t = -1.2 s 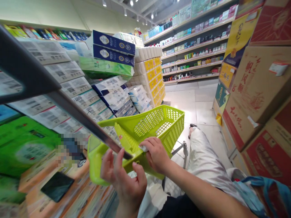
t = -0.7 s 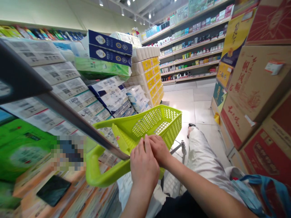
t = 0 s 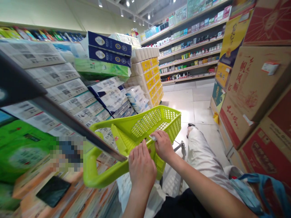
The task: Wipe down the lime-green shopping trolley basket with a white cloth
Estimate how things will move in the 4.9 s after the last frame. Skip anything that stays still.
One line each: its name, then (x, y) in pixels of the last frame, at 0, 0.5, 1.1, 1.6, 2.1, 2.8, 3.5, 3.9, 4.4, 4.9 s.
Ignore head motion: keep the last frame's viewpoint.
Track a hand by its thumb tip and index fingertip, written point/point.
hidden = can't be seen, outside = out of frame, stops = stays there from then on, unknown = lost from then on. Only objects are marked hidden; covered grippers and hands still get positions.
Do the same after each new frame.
small white cloth: (153, 138) (151, 140) (152, 149) (156, 144) (160, 139) (154, 157) (153, 153) (155, 147) (162, 140) (161, 142)
right hand: (157, 142)/(150, 138) (155, 143)/(149, 138) (153, 150)/(149, 148) (157, 146)/(153, 143) (162, 143)/(158, 138) (154, 157)/(151, 154) (151, 155)/(148, 152) (156, 149)/(155, 146) (163, 142)/(162, 140) (163, 143)/(162, 142)

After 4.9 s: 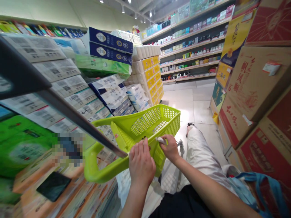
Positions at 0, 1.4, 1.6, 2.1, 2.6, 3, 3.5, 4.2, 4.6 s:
small white cloth: (161, 140) (153, 135) (148, 137) (150, 138) (155, 135) (154, 135) (156, 135) (152, 140) (158, 137)
right hand: (162, 142)/(161, 140) (151, 137)/(148, 131) (150, 139)/(145, 134) (152, 141)/(147, 136) (155, 138)/(149, 135) (155, 139)/(148, 132) (156, 136)/(151, 135) (153, 141)/(148, 140) (158, 138)/(153, 136)

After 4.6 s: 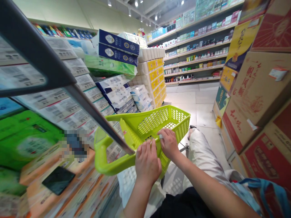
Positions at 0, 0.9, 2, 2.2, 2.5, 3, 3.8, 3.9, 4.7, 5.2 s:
lime-green shopping trolley: (145, 133) (153, 131) (151, 129) (151, 130) stops
small white cloth: (161, 137) (169, 132) (166, 133) (173, 132) (158, 138) (156, 139) (166, 137) (169, 135) (156, 140) (160, 137)
left hand: (154, 157)/(154, 140) (150, 148)/(152, 135) (152, 146)/(153, 133) (151, 147)/(151, 134) (151, 149)/(150, 136) stops
right hand: (161, 138)/(156, 136) (169, 133)/(164, 130) (168, 134)/(164, 131) (173, 134)/(169, 131) (158, 143)/(155, 136) (157, 139)/(154, 138) (166, 137)/(164, 134) (168, 136)/(167, 133) (156, 140)/(153, 137) (160, 138)/(158, 135)

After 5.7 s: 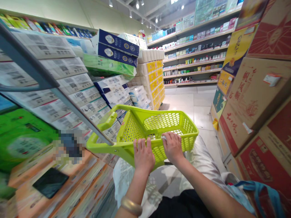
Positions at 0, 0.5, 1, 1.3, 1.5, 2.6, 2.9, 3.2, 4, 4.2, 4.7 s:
lime-green shopping trolley: (148, 133) (148, 133) (148, 133) (147, 133) (148, 133) (146, 128) (144, 127) (144, 127) (146, 130) stops
small white cloth: (164, 137) (167, 138) (166, 137) (156, 141) (158, 139) (176, 132) (175, 138) (168, 147) (148, 149) (146, 149) (149, 149)
left hand: (150, 151)/(149, 139) (149, 152)/(149, 139) (149, 152)/(149, 138) (148, 151)/(148, 139) (148, 152)/(149, 139) (141, 146)/(142, 132) (140, 145)/(140, 129) (148, 150)/(150, 137) (142, 152)/(143, 140) stops
right hand: (163, 139)/(161, 136) (166, 139)/(165, 136) (167, 138)/(165, 135) (158, 141)/(155, 138) (158, 141)/(156, 138) (176, 132)/(174, 130) (175, 139)/(173, 135) (169, 149)/(166, 143) (153, 153)/(150, 149) stops

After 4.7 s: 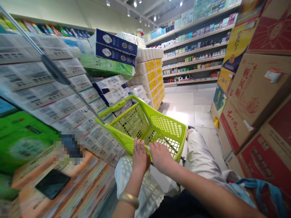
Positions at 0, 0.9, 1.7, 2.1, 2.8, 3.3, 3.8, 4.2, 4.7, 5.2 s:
lime-green shopping trolley: (147, 130) (147, 129) (152, 127) (155, 126) (153, 127) (151, 125) (148, 127) (148, 129) stops
small white cloth: (149, 148) (155, 152) (167, 153) (164, 153) (155, 156) (148, 158) (143, 161) (154, 160) (158, 157) (167, 149)
left hand: (143, 151)/(144, 141) (143, 153)/(144, 140) (150, 153)/(151, 139) (147, 150)/(150, 137) (138, 145)/(140, 136) (139, 141)/(140, 133) (137, 144)/(138, 133) (142, 168)/(142, 150) (147, 171)/(148, 153) (151, 173)/(148, 154)
right hand: (153, 152)/(150, 149) (157, 154)/(154, 150) (169, 156)/(165, 150) (167, 156)/(164, 149) unknown

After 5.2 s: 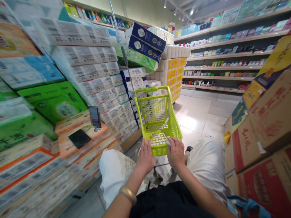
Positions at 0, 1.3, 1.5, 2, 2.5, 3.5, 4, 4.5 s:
small white cloth: (168, 142) (162, 145) (172, 142) (173, 142) (169, 143) (172, 143) (177, 141) (178, 141)
left hand: (149, 156)/(151, 141) (148, 160)/(150, 143) (149, 160)/(151, 143) (149, 160)/(151, 144) (149, 161)/(151, 145) stops
right hand: (169, 147)/(166, 139) (166, 150)/(161, 142) (172, 147)/(170, 138) (172, 147)/(170, 139) (169, 148)/(165, 140) (171, 147)/(169, 140) (175, 145)/(174, 138) (177, 145)/(175, 138)

